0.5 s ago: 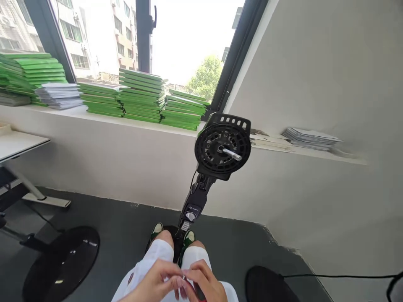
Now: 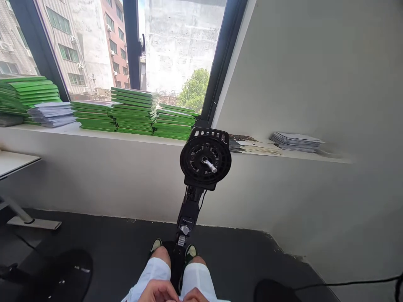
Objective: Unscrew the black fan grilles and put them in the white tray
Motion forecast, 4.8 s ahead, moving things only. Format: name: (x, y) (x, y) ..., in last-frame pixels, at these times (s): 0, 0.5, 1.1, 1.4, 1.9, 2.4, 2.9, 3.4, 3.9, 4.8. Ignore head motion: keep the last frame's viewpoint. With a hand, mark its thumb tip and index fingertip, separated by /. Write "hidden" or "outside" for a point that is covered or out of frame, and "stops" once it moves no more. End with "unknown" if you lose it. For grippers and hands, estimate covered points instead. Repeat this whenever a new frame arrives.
red-handled screwdriver: hidden hidden (246, 173) (244, 169) (238, 161) (235, 171) (237, 173) (251, 177) (288, 146) (266, 159)

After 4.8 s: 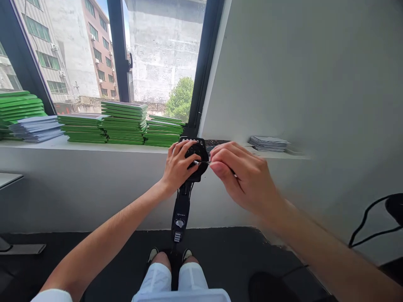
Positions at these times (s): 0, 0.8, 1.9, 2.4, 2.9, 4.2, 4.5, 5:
red-handled screwdriver: (225, 167) (222, 158) (226, 154) (223, 158) (225, 160) (225, 160) (226, 157) (229, 158)
left hand: (198, 161)/(199, 160) (199, 165)/(189, 134) stops
right hand: (209, 163)/(214, 171) (219, 161)/(223, 153) (215, 154)/(234, 156) (220, 159)/(226, 152) (220, 160)/(225, 154) (220, 161)/(225, 151) (222, 160)/(226, 151) (221, 161)/(228, 153)

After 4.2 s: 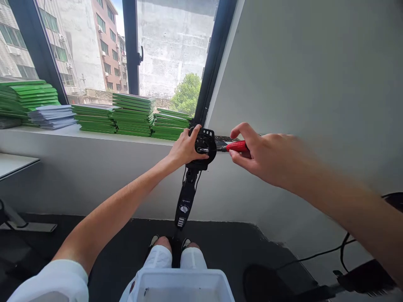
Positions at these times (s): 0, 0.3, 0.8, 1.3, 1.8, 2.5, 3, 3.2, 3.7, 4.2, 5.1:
red-handled screwdriver: (235, 147) (236, 145) (238, 146) (242, 147) (243, 148) (240, 144) (238, 146) (235, 148) (237, 146) (251, 236) (204, 288)
left hand: (205, 157)/(200, 125) (205, 157)/(200, 125) (205, 157)/(199, 125) (205, 157)/(199, 126) (204, 157)/(198, 126) (204, 157)/(199, 126) (204, 157)/(198, 125) (204, 156)/(198, 125) (204, 157)/(199, 126) (167, 222)/(169, 220) outside
right hand: (230, 147)/(235, 140) (232, 146)/(236, 140) (231, 147)/(237, 142) (231, 145)/(241, 146) (229, 146)/(243, 148) (233, 146)/(243, 142) (231, 144)/(244, 145) (230, 148)/(240, 146) (229, 147)/(242, 147) (250, 239)/(249, 241) (205, 272)/(207, 281)

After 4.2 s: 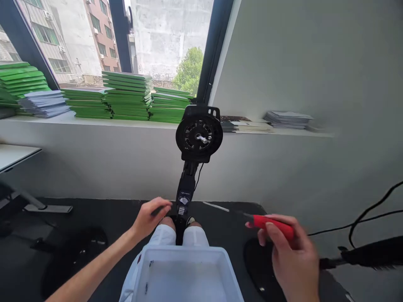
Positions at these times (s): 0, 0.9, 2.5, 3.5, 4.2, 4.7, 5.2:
red-handled screwdriver: (259, 221) (207, 265) hidden hidden hidden (269, 126) (249, 121)
left hand: (168, 206)/(170, 203) (152, 282)/(151, 281) (205, 118)/(205, 118) stops
right hand: (258, 223)/(257, 225) (209, 251)/(210, 259) unknown

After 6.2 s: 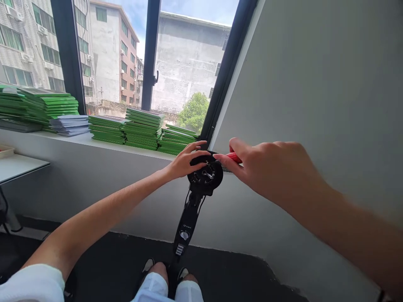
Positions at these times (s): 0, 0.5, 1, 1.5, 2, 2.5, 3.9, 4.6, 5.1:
red-handled screwdriver: (232, 158) (230, 161) (234, 159) (226, 165) (227, 169) (230, 167) (231, 162) stops
left hand: (205, 164)/(209, 153) (207, 157)/(208, 151) (207, 156)/(211, 152) (206, 156)/(210, 151) (206, 156)/(210, 151) (205, 158)/(208, 153) (204, 155)/(207, 150) stops
right hand: (223, 155)/(236, 154) (227, 163)/(233, 162) (229, 160)/(244, 159) (223, 167)/(227, 157) (224, 170)/(232, 164) (226, 163)/(233, 158) (227, 162)/(235, 157) (228, 155)/(241, 157) (229, 157)/(240, 157)

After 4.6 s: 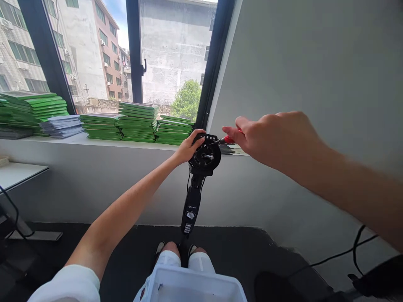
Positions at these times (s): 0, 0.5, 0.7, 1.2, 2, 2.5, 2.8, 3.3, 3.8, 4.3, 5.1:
right hand: (228, 133)/(239, 135) (229, 135)/(239, 135) (227, 137)/(237, 136) (227, 137)/(237, 135) (228, 132)/(238, 136) (225, 136)/(234, 133) (224, 136)/(237, 134) (227, 135)/(242, 138) (223, 146)/(229, 136) (230, 136)/(240, 138) (227, 144)/(230, 139)

